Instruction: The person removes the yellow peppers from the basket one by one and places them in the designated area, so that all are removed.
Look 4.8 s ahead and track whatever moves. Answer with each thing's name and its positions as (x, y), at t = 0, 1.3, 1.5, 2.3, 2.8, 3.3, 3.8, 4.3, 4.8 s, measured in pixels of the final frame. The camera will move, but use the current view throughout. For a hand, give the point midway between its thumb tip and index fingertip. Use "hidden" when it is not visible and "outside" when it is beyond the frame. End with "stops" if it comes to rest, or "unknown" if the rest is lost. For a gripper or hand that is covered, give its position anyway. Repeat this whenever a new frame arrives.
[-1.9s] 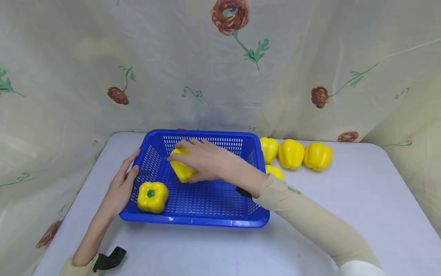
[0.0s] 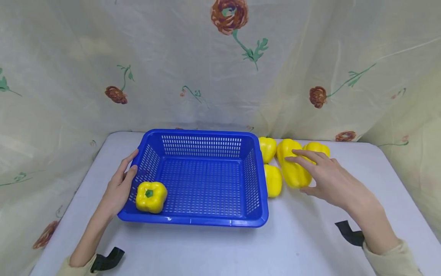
yellow bell pepper: (297, 172) (294, 183) stops
yellow bell pepper: (151, 197) (151, 197) (151, 197) (151, 197) (151, 197) (151, 197) (163, 195) (177, 186) (174, 192)
right hand: (293, 174) (289, 181) (288, 178) (242, 161) (203, 170) (175, 187) (183, 190) (181, 187) (179, 192)

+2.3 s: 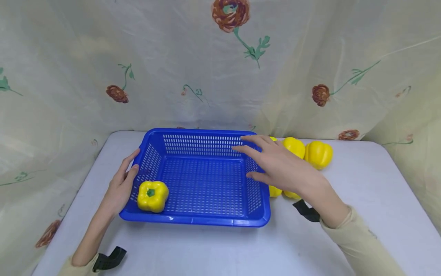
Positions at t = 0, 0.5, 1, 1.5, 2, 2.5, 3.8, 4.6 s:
yellow bell pepper: (153, 196) (153, 196) (153, 196) (164, 194) (178, 186) (176, 192) (183, 192) (195, 187)
right hand: (244, 161) (205, 170) (177, 187) (184, 189) (183, 186) (181, 191) (189, 195) (199, 189)

